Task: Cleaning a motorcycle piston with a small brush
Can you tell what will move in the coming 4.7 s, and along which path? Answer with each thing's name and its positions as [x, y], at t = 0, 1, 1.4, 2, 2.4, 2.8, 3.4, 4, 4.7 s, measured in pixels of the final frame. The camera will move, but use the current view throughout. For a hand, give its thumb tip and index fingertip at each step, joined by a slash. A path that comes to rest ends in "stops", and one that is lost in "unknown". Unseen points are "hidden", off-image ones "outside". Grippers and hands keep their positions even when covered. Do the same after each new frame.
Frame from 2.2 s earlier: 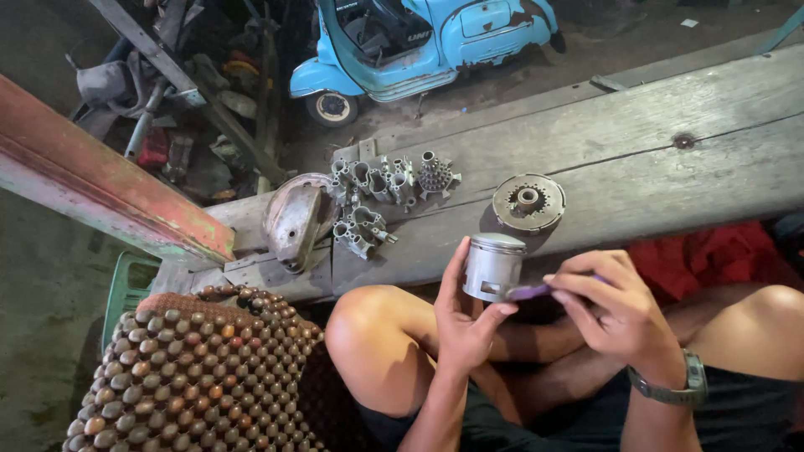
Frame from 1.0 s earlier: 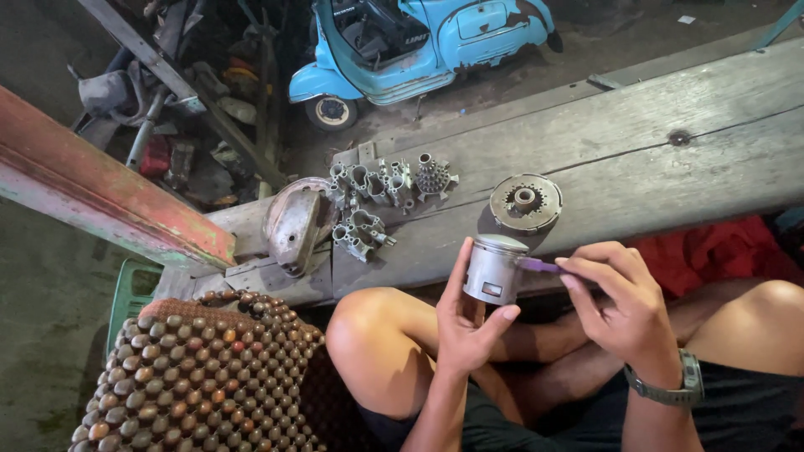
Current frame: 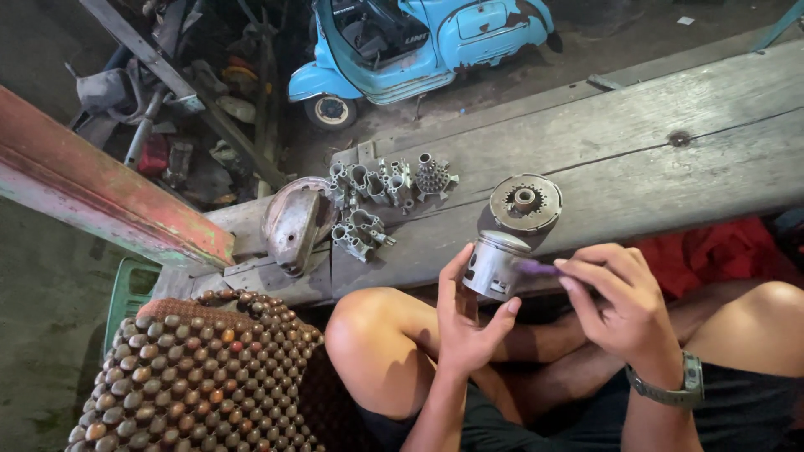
left hand: [515, 308]/[472, 249] [514, 307]/[472, 249] [518, 306]/[473, 249] [522, 304]/[469, 259] [523, 303]/[466, 263] [528, 299]/[473, 266] [524, 297]/[472, 267] [524, 294]/[475, 269] [531, 303]/[471, 271]
right hand: [567, 279]/[559, 265] [568, 281]/[560, 264] [571, 280]/[562, 265] [553, 281]/[543, 268] [552, 278]/[545, 267] [556, 276]/[551, 261] [569, 271]/[563, 253] [556, 275]/[549, 263] [556, 277]/[548, 265]

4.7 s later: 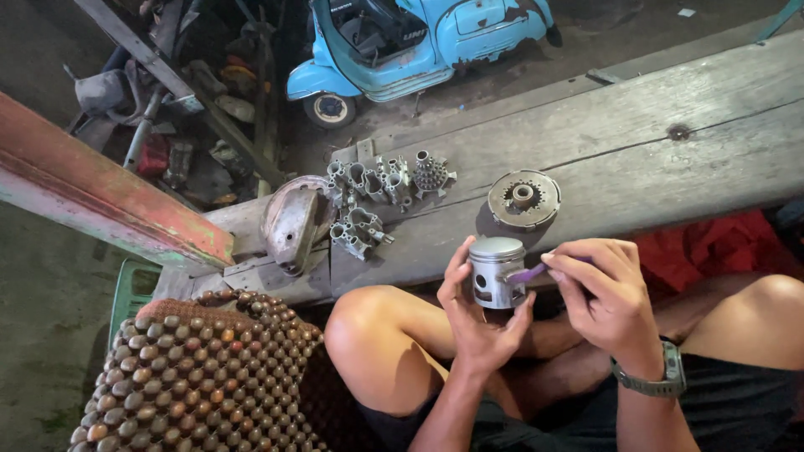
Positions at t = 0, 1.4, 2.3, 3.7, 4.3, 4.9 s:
silver metal piston: [498, 272] [494, 281] [500, 282] [500, 282] [480, 275] [492, 255]
left hand: [529, 298]/[468, 267] [532, 307]/[464, 242] [523, 319]/[469, 245] [526, 316]/[476, 247] [501, 316]/[458, 239] [491, 304]/[489, 214]

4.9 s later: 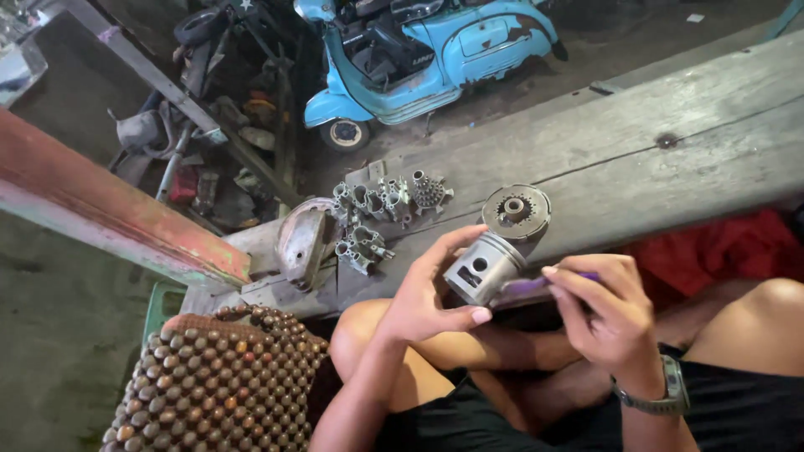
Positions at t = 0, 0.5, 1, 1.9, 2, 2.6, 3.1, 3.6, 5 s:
small purple brush: [540, 284] [533, 283] [519, 295] [542, 278] [528, 292] [546, 276] [540, 290] [534, 291] [543, 294]
left hand: [484, 318]/[481, 231] [485, 315]/[474, 235] [484, 310]/[470, 232] [482, 315]/[462, 231] stops
right hand: [555, 287]/[548, 273] [547, 292]/[539, 276] [529, 302]/[520, 285] [546, 288]/[539, 273] [535, 302]/[528, 285] [552, 286]/[548, 271] [544, 300]/[536, 282] [542, 301]/[534, 283] [548, 304]/[541, 286]

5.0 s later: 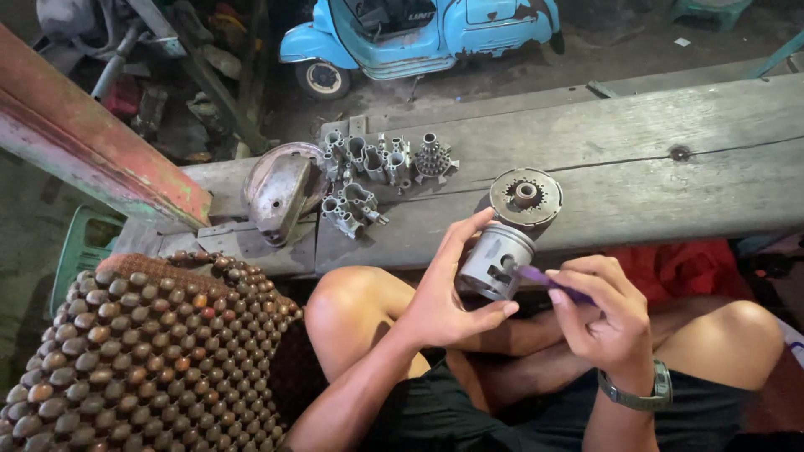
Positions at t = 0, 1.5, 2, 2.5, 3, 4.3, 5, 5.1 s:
left hand: [510, 310]/[492, 213] [505, 310]/[497, 218] [506, 311]/[498, 217] [507, 309]/[496, 216] [512, 306]/[497, 216] [504, 301]/[495, 221] [502, 301]/[495, 223] [501, 294]/[499, 228]

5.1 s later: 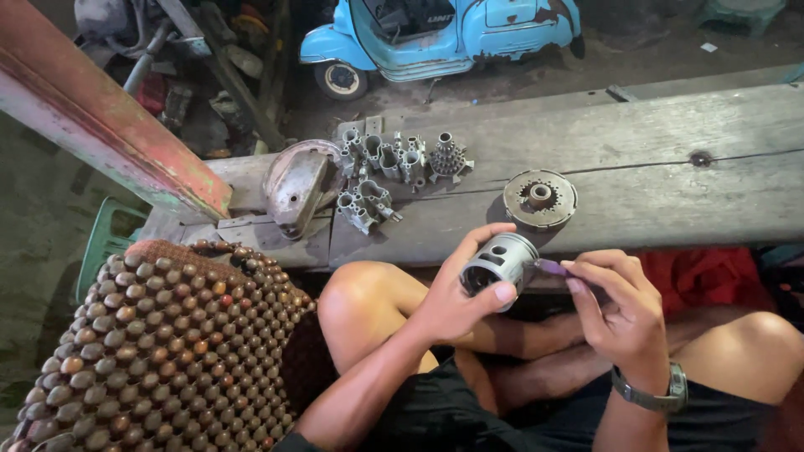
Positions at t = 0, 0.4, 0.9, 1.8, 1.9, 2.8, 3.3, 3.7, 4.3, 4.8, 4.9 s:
small purple brush: [564, 271] [557, 273] [545, 282] [555, 275] [548, 283] [552, 280] [560, 273] [560, 275] [558, 278] [564, 271] [559, 277]
left hand: [510, 292]/[510, 227] [485, 259]/[509, 231] [483, 262]/[508, 231] [490, 278]/[509, 233] [492, 278]/[509, 234] [493, 291]/[507, 234] [498, 293]/[508, 234] [501, 296]/[511, 235] stops
right hand: [571, 285]/[567, 267] [567, 285]/[562, 267] [551, 293]/[546, 275] [563, 285]/[557, 268] [554, 290]/[549, 275] [557, 287]/[553, 271] [567, 280]/[562, 265] [567, 284]/[564, 266] [564, 283]/[559, 269] [572, 278]/[568, 263] [566, 284]/[560, 268]

